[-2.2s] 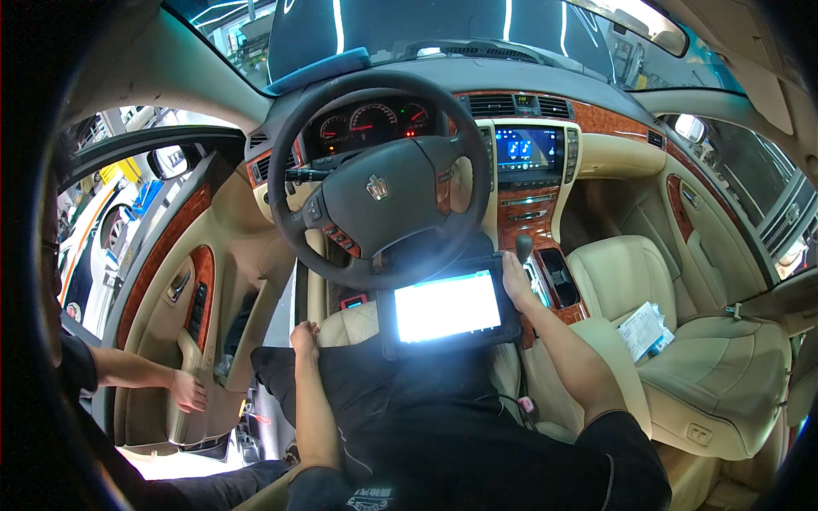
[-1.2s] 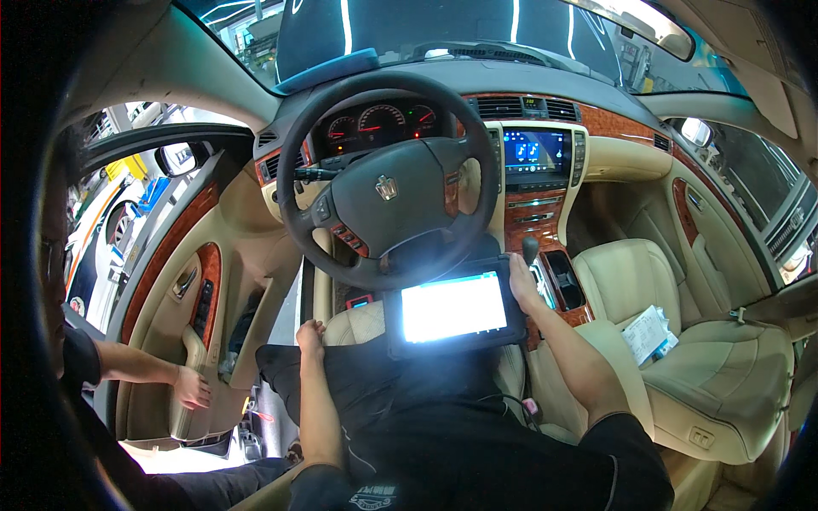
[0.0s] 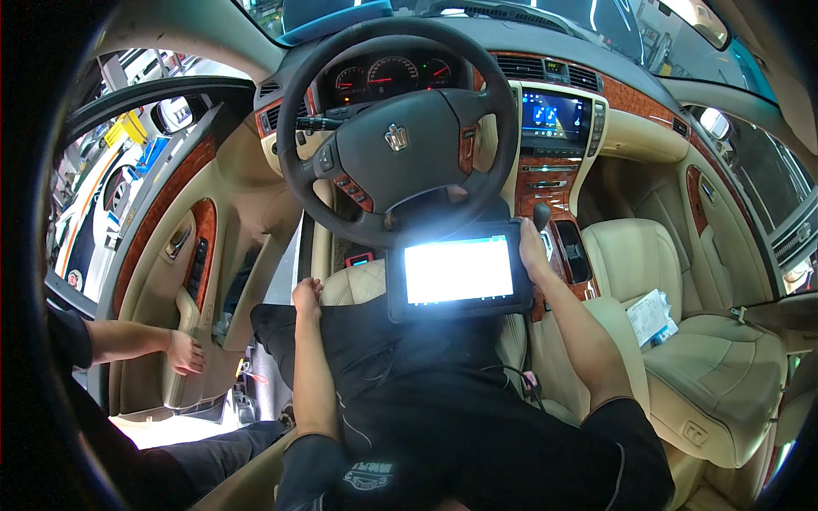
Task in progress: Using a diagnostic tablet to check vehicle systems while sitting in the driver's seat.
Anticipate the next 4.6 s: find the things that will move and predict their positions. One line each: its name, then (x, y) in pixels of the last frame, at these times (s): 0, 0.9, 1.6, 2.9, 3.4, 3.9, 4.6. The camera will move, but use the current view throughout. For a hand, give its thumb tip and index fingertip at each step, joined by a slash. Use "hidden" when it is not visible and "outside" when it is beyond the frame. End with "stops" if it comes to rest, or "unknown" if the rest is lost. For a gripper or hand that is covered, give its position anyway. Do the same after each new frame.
left hand: (309, 278)/(313, 278) (310, 278)/(314, 277) (310, 278)/(314, 278) (422, 278)/(382, 253) (404, 267)/(377, 251) (412, 276)/(389, 257) (415, 278)/(389, 256)
right hand: (527, 223)/(519, 221) (528, 223)/(520, 222) (527, 223)/(519, 221) (531, 222)/(524, 220) (533, 224)/(528, 221) (494, 249)/(515, 213) (500, 243)/(524, 214)

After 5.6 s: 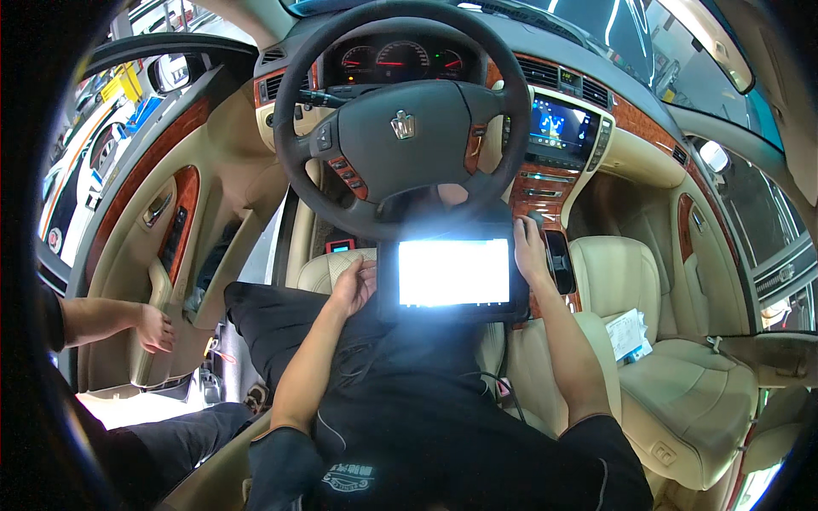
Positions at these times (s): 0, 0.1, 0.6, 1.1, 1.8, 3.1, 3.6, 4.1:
right hand: (518, 224)/(522, 218) (515, 226)/(522, 218) (499, 241)/(519, 215) (499, 241)/(518, 214) (502, 237)/(517, 215) (503, 236)/(517, 214) (506, 233)/(516, 215) (526, 222)/(524, 221)

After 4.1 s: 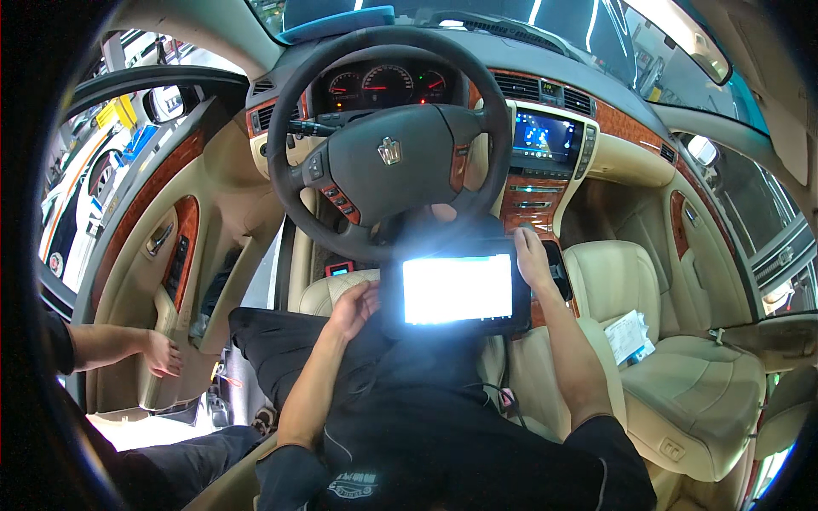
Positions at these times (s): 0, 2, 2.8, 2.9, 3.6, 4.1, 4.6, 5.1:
right hand: (518, 234)/(516, 233) (501, 252)/(521, 237) (495, 256)/(521, 234) (494, 257)/(520, 234) (493, 260)/(519, 234) (491, 261)/(519, 235) (490, 263)/(518, 235) (453, 295)/(471, 246)

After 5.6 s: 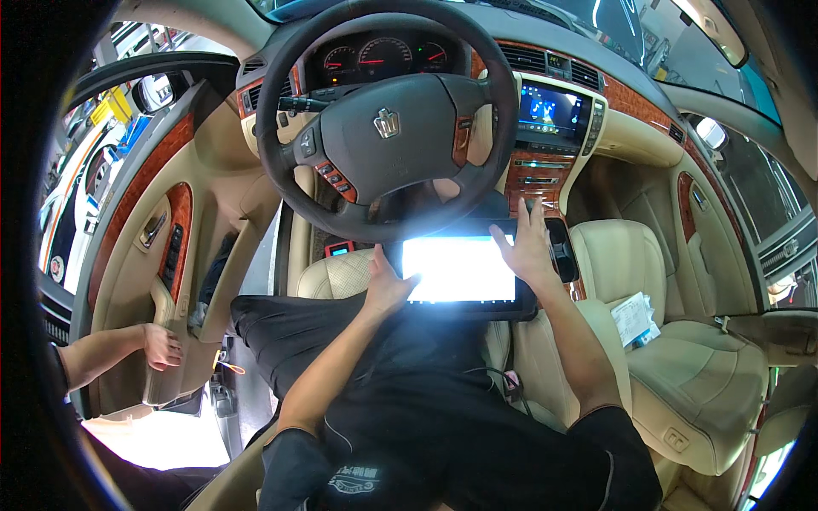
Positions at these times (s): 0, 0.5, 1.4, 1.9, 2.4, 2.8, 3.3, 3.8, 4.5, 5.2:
left hand: (419, 275)/(373, 246) (433, 279)/(374, 247) (432, 270)/(384, 239) (438, 271)/(384, 240) (403, 262)/(368, 246) (395, 254)/(383, 239) unknown
right hand: (492, 233)/(525, 201) (493, 231)/(521, 202) (511, 290)/(516, 218) (509, 286)/(516, 216) (508, 283)/(516, 215) (506, 281)/(516, 215) (502, 272)/(517, 214) (502, 259)/(517, 210) (504, 252)/(518, 209) (510, 247)/(520, 209)

